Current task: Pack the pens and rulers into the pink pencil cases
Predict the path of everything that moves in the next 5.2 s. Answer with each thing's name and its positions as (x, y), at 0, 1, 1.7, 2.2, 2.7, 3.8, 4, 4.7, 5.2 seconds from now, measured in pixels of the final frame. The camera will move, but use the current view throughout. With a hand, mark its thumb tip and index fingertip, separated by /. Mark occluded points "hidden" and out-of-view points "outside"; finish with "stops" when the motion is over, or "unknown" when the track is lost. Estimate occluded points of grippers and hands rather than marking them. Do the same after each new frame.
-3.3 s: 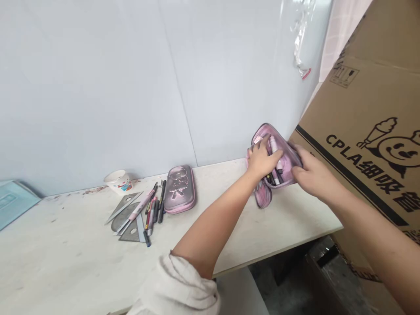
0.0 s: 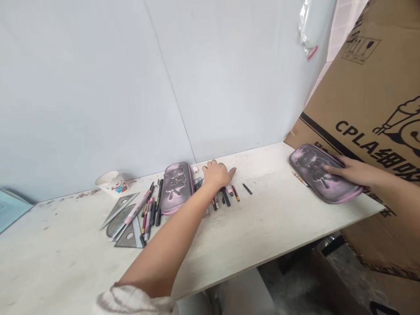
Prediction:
pink and grey pencil case: (323, 173) (258, 170) stops
pale pink highlighter: hidden (221, 168) (233, 168) stops
slim pale pink pen: hidden hidden hidden (221, 185) (225, 179) (232, 178) (233, 179) stops
bunch of dark pens: (226, 194) (221, 204) (215, 200) (230, 196) (242, 193) stops
bunch of clear grey rulers: (199, 186) hidden (201, 210) stops
left hand: (236, 168)/(223, 170) (208, 151)/(220, 157) (212, 175)/(214, 171) (213, 177)/(214, 177) (220, 183)/(219, 181) (217, 183)/(220, 186) (218, 184)/(221, 187) stops
right hand: (323, 167)/(324, 161) (226, 184)/(231, 189) (219, 210)/(222, 206) (230, 195)/(234, 194) (233, 179)/(232, 180) (239, 180)/(241, 181) (241, 179)/(242, 180) (243, 180)/(243, 176) (243, 181)/(243, 176)

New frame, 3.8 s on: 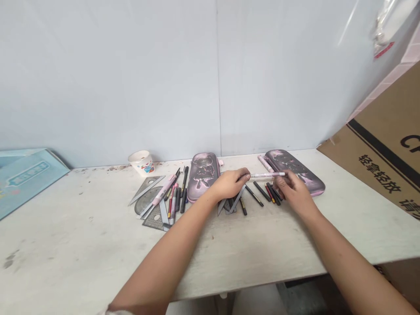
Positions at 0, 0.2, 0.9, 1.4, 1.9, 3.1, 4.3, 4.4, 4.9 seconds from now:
pink and grey pencil case: (295, 171) (295, 171) (295, 171) (295, 171) (295, 171) (295, 171) (296, 171) (295, 171) (283, 171)
slim pale pink pen: (266, 175) (268, 176) (268, 178) (270, 178) (265, 174) (263, 175) (256, 186) (256, 186) hidden
bunch of clear grey rulers: (231, 202) (231, 202) (231, 202) (231, 202) (231, 202) (231, 202) (231, 188) (231, 188) (249, 175)
left hand: (250, 177)/(250, 180) (251, 178)/(251, 182) (253, 180)/(253, 183) (254, 180)/(253, 183) (251, 177)/(250, 179) (249, 176)/(251, 175) (256, 205)/(244, 185) (258, 200)/(244, 181) (273, 182)/(259, 168)
right hand: (277, 178)/(275, 179) (279, 177)/(277, 179) (281, 179)/(278, 175) (280, 179)/(279, 174) (296, 174)/(294, 169) (283, 177)/(280, 177) (293, 179)/(297, 171) (290, 181)/(294, 172) (279, 184)/(281, 174)

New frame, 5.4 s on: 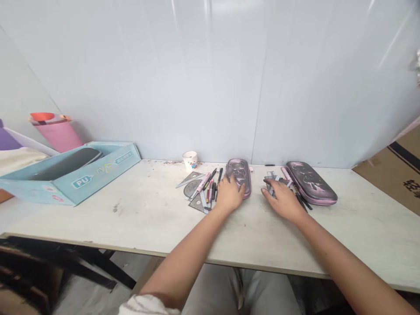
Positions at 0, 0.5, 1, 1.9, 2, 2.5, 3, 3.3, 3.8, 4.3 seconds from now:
pink and grey pencil case: (238, 176) (252, 167) (240, 157) (237, 168) (237, 168) (235, 172) (235, 165) (244, 167) (244, 169) (241, 164)
left hand: (244, 184)/(235, 175) (247, 181)/(235, 162) (236, 173)/(225, 161) (234, 181)/(233, 164) (233, 182)/(233, 165) (233, 184)/(234, 167) (230, 178)/(228, 162) (235, 179)/(234, 164) (242, 176)/(237, 165) (237, 174)/(236, 171)
right hand: (266, 189)/(266, 181) (260, 183)/(261, 173) (254, 181)/(252, 171) (247, 177)/(245, 168) (247, 179)/(245, 171) (249, 180)/(245, 180) (253, 166)/(253, 167) (273, 151)/(275, 157) (266, 175)/(268, 181) (274, 175)/(275, 178)

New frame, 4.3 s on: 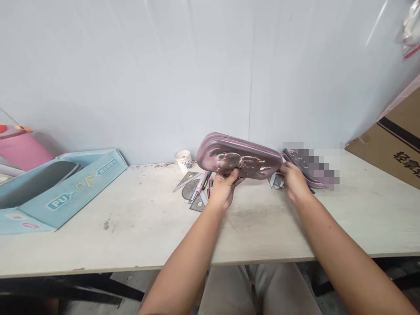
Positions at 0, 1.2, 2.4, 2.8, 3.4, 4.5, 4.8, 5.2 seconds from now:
pink and grey pencil case: (240, 158) (242, 172) (262, 179) stops
pale pink highlighter: (202, 183) (202, 183) hidden (207, 171) (203, 179) (200, 180) (202, 179) (204, 179)
left hand: (239, 170)/(236, 166) (235, 168)/(236, 168) (211, 178)/(206, 174) (210, 175)/(209, 180) (202, 173)/(206, 183) (198, 169)/(211, 177) stops
right hand: (274, 166)/(276, 168) (264, 182)/(259, 170) (286, 178)/(291, 176) (221, 165)/(223, 156) (201, 168)/(201, 177) (212, 168)/(212, 165) (223, 176)/(224, 175) (215, 203)/(213, 182)

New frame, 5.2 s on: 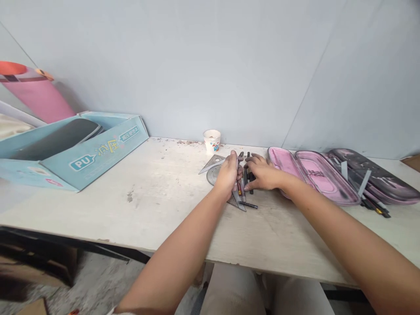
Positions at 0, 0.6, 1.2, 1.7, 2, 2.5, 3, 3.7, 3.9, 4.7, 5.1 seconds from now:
pale pink highlighter: (242, 162) (245, 162) (249, 164) (237, 159) (244, 162) (260, 171) (259, 172) (258, 171) (253, 169) (231, 172) (233, 171)
slim black pen: (248, 163) (262, 153) (254, 158) (250, 162) stops
left hand: (235, 151)/(243, 159) (250, 166)/(251, 163) (253, 167)/(253, 161) (238, 158)/(238, 152) (250, 163)/(249, 161) (266, 175)/(264, 174) (263, 176)/(256, 161) (264, 174)/(259, 160) (263, 162)/(259, 161) (221, 151)/(238, 156) (224, 149)/(242, 157)
right hand: (245, 191)/(243, 168) (273, 146)/(280, 142) (257, 157)/(255, 156) (255, 162)/(256, 159) (259, 154)/(257, 149) (274, 164)/(271, 161) (272, 168)/(270, 167) (273, 169)/(265, 171) (277, 172)/(265, 165) (245, 202)/(244, 193) (245, 201)/(245, 196)

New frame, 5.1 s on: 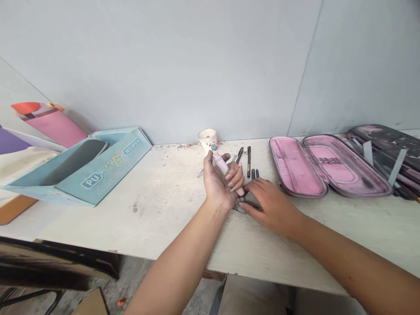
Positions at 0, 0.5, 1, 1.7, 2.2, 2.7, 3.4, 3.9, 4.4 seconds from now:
pale pink highlighter: (227, 172) (230, 174) (238, 162) hidden hidden (344, 159) stops
black marker: (253, 175) (253, 175) hidden hidden (253, 175) (286, 158) hidden hidden hidden
left hand: (212, 151)/(230, 159) (216, 152)/(233, 159) (232, 147)/(233, 141) (353, 194)/(339, 174) (260, 185)/(247, 179) (287, 167)/(288, 181) (367, 186)/(349, 174) (251, 174)/(239, 169) (242, 173)/(235, 173)
right hand: (242, 205)/(242, 199) (241, 203)/(244, 200) (251, 183)/(254, 189) (370, 164)/(375, 166) (334, 169)/(335, 165) (292, 165)/(290, 169) (369, 168)/(374, 168) (357, 172)/(358, 169) (298, 168)/(296, 166)

